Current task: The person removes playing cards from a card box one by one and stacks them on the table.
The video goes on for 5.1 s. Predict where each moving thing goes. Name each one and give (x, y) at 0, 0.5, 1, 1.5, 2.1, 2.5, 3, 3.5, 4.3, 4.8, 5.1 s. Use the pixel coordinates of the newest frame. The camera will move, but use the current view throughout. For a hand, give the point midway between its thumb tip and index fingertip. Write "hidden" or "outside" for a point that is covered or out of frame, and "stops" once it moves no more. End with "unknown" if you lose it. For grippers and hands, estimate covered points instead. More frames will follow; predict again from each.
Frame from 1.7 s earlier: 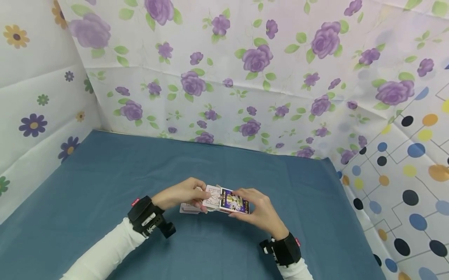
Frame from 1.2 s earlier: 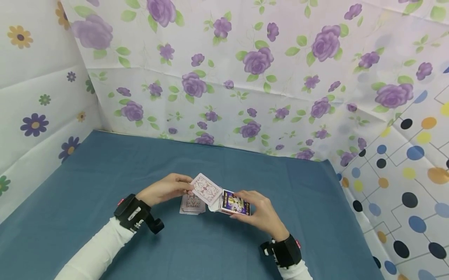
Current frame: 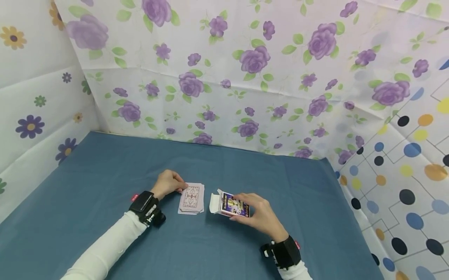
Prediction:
red-backed playing card: hidden hidden (206, 200) (203, 200) (199, 194) (188, 194) (189, 192) (189, 195) (182, 195) stops
left hand: (185, 184) (214, 196) (209, 209) (209, 199) (192, 190) (185, 180) (183, 182) (185, 185) (211, 206) (208, 202) (202, 194)

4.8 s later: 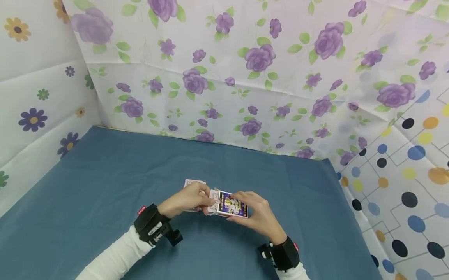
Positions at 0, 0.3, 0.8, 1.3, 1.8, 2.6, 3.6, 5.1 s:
red-backed playing card: (214, 200) (210, 194) (201, 188) (192, 187) (192, 189) stops
red-backed playing card: hidden hidden hidden hidden hidden hidden (212, 198) (203, 186)
left hand: (210, 201) (204, 193) (195, 185) (187, 177) (184, 176) (185, 179) (210, 207) (194, 182)

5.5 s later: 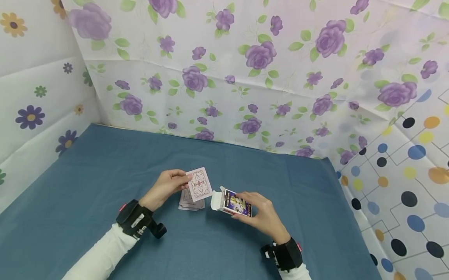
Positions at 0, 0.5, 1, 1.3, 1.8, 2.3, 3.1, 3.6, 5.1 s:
red-backed playing card: (199, 184) (194, 187) (193, 188) (193, 189) (193, 191) (193, 185) (193, 185) (193, 185) hidden
red-backed playing card: hidden hidden hidden hidden hidden hidden hidden (216, 195) (192, 186)
left hand: (190, 176) (186, 176) (187, 177) (188, 178) (189, 178) (191, 175) (211, 204) (213, 202) (184, 174)

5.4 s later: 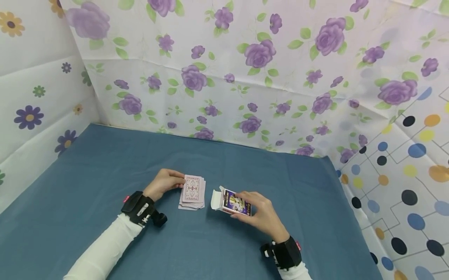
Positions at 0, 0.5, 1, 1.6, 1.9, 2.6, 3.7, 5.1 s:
red-backed playing card: hidden hidden hidden (215, 199) (214, 200) (207, 195) (189, 191) (192, 187)
left hand: (184, 177) (185, 180) (211, 192) (214, 208) (213, 202) (203, 192) (186, 178) (206, 183)

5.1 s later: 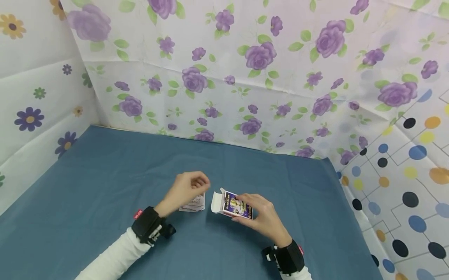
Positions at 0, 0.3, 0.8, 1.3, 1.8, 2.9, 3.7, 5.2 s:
red-backed playing card: hidden hidden (220, 198) (215, 199) (213, 194) (194, 189) stops
left hand: (207, 185) (216, 205) (217, 207) (213, 197) (204, 189) (187, 177) (185, 179) (213, 203)

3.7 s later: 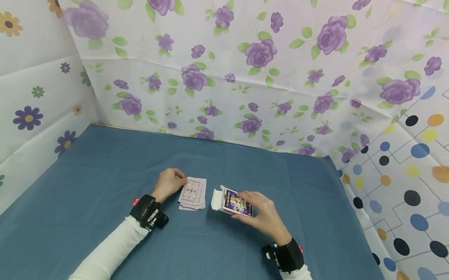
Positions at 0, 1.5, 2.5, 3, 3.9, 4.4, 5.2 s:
red-backed playing card: hidden (214, 198) (210, 193) (204, 183) (192, 188) stops
left hand: (185, 178) (213, 202) (203, 187) (194, 179) (185, 179) (186, 181) (213, 205)

